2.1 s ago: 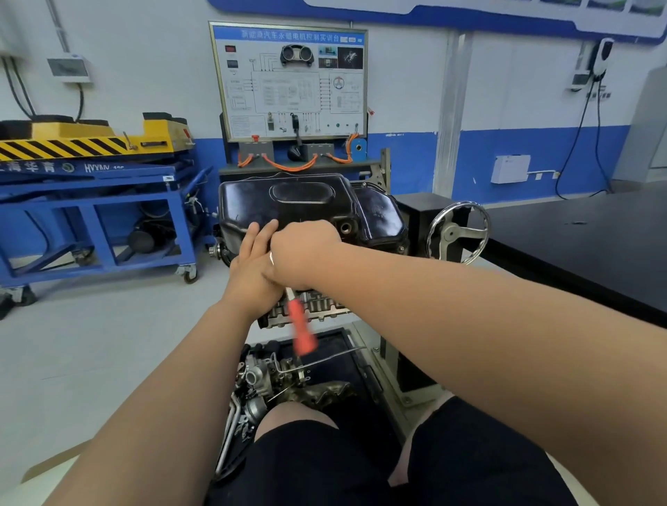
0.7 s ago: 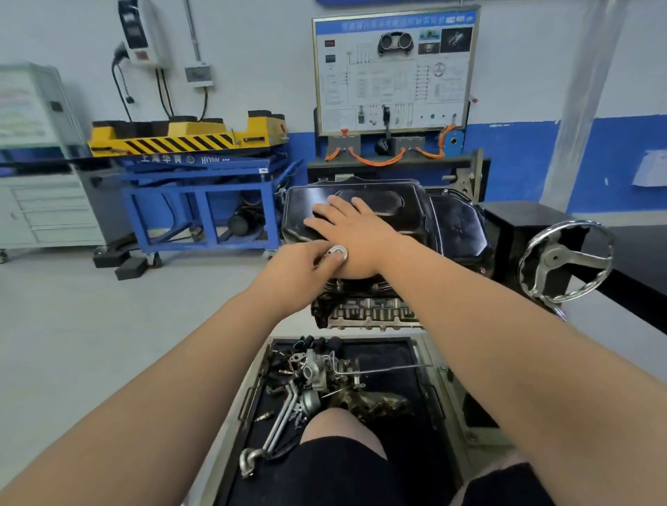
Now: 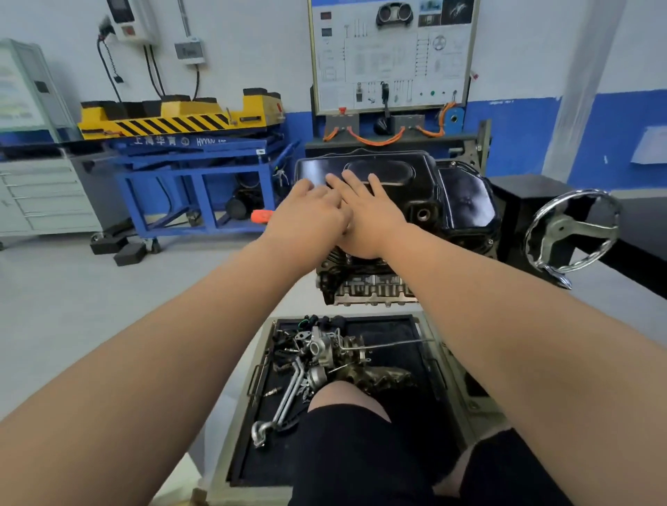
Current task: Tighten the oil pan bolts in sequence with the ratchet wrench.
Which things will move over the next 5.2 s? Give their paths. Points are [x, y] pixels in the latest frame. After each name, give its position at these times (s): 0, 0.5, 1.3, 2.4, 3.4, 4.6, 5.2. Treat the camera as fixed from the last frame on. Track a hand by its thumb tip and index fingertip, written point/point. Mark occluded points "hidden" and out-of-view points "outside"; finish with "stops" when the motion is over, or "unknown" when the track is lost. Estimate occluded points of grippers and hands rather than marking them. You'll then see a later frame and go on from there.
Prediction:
ratchet wrench with red handle: [267, 217] [312, 179] [291, 275] hidden hidden [284, 204] [302, 184]
left hand: [335, 223]/[343, 213] [338, 221]/[354, 206] [341, 224]/[338, 207] [347, 214]/[357, 198] [349, 215]/[359, 192] [332, 225]/[354, 207] [335, 222]/[362, 203]

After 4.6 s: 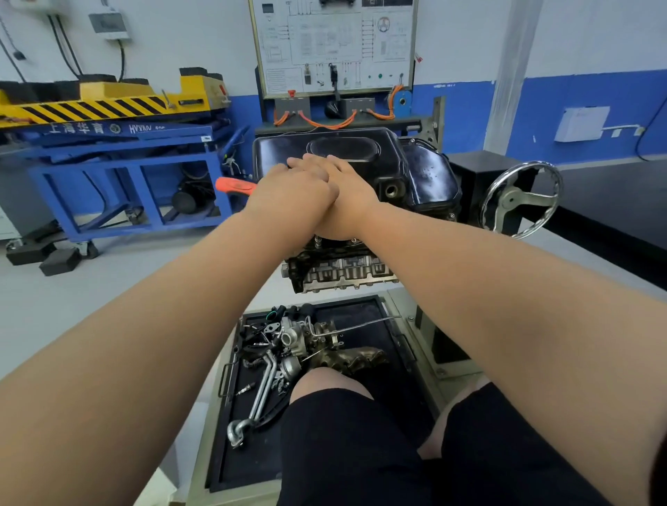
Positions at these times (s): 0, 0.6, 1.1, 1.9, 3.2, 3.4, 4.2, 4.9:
ratchet wrench with red handle: [246, 187] [265, 163] [219, 214] [300, 250] [224, 200] [262, 158] [228, 184] [257, 161]
left hand: [302, 207]/[323, 187] [304, 203]/[331, 182] [305, 204]/[321, 175] [316, 199]/[306, 176] [298, 208]/[307, 197] [300, 210]/[312, 198] [293, 216]/[306, 197] [293, 214]/[317, 200]

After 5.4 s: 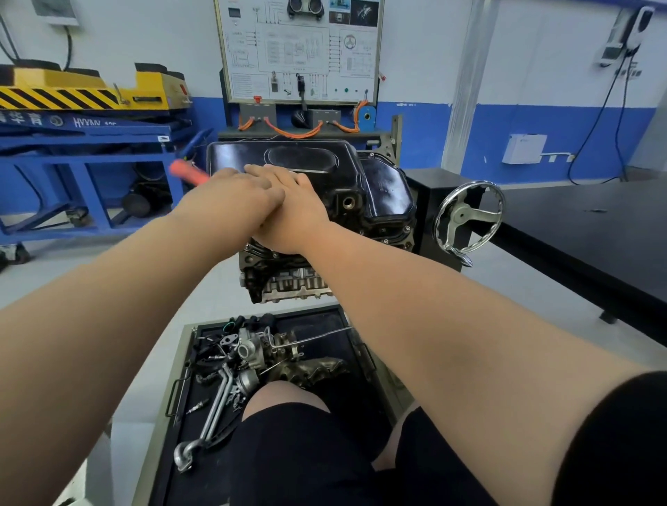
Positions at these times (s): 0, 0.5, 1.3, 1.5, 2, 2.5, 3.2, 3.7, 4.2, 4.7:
ratchet wrench with red handle: [200, 178] [167, 204] [228, 259] [242, 272] [240, 273] [244, 239] [251, 188] [239, 196] stops
left hand: [245, 215]/[274, 192] [250, 218]/[251, 209] [266, 215]/[256, 190] [266, 214]/[258, 177] [262, 208]/[263, 165] [253, 215]/[242, 193] [256, 188]/[245, 184] [237, 198]/[227, 193] stops
right hand: [247, 215]/[247, 171] [250, 217]/[247, 171] [256, 219]/[243, 174] [255, 222]/[242, 176] [254, 220]/[242, 177] [254, 223]/[244, 175] [242, 201]/[233, 165] [231, 204]/[226, 175] stops

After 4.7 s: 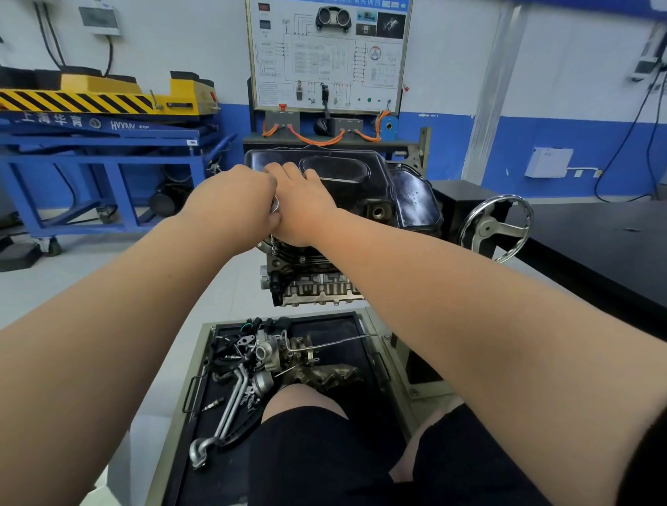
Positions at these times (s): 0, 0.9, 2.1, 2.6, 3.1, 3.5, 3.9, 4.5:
ratchet wrench with red handle: [275, 204] [276, 203] [188, 211] [190, 222] [283, 253] [170, 209] [200, 167] [211, 157]
left hand: [272, 205]/[262, 202] [275, 204]/[265, 201] [261, 228]/[273, 205] [266, 211]/[278, 197] [274, 201]/[255, 176] [256, 209]/[271, 184] [251, 211]/[277, 192] [241, 216]/[267, 199]
right hand: [268, 212]/[261, 181] [266, 211]/[261, 180] [264, 215]/[261, 175] [267, 216]/[263, 181] [266, 221]/[255, 168] [252, 215]/[251, 173] [250, 214]/[254, 165] [248, 214]/[251, 164]

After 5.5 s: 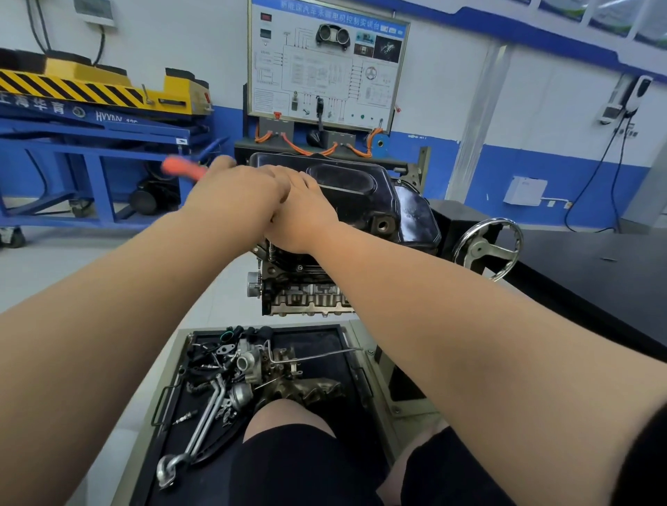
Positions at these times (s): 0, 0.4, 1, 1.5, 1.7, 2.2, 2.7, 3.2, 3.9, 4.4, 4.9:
ratchet wrench with red handle: [198, 173] [277, 257] [266, 261] [291, 254] [292, 255] [295, 256] [296, 261] [195, 177] [249, 155] [285, 261] [267, 276]
left hand: [253, 210]/[276, 195] [287, 207]/[268, 200] [282, 206]/[273, 194] [288, 199]/[265, 196] [258, 209]/[273, 198] [290, 208]/[258, 207] [290, 213]/[271, 200] [265, 218]/[280, 185] [278, 209]/[281, 167] [283, 208]/[262, 204] [281, 209]/[275, 191]
right hand: [257, 210]/[260, 166] [269, 219]/[261, 168] [266, 220]/[261, 169] [270, 216]/[259, 171] [258, 217]/[259, 169] [271, 221]/[258, 169] [265, 225]/[256, 177] [261, 217]/[257, 174] [262, 220]/[257, 181] [267, 223]/[259, 175] [260, 225]/[256, 177]

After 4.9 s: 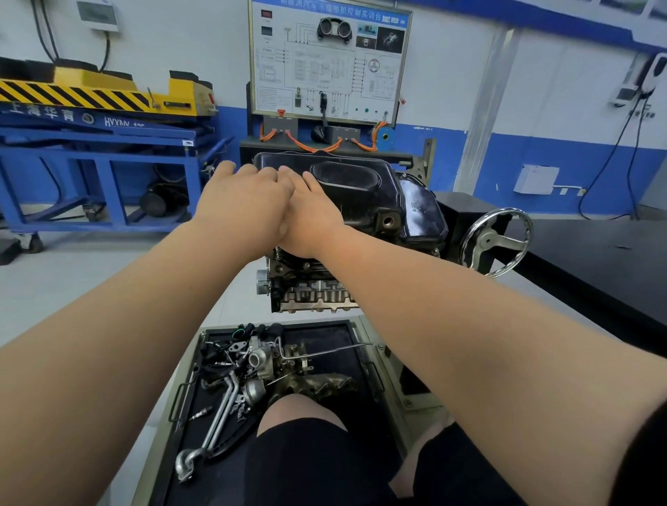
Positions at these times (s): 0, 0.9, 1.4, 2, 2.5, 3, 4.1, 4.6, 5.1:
ratchet wrench with red handle: [274, 274] [244, 302] [284, 208] [280, 204] [285, 203] [290, 201] [280, 211] [270, 219] [281, 264]
left hand: [286, 208]/[279, 190] [272, 216]/[262, 204] [293, 220]/[272, 201] [287, 217]/[262, 197] [285, 210]/[289, 194] [292, 204]/[298, 183] [281, 215]/[284, 195] [278, 227]/[297, 204] [279, 202]/[257, 203]
right hand: [266, 224]/[261, 177] [265, 227]/[259, 176] [269, 226]/[257, 177] [270, 225]/[261, 177] [265, 223]/[260, 177] [285, 223]/[288, 224] [280, 221]/[285, 229] [267, 232]/[261, 191] [273, 221]/[249, 180]

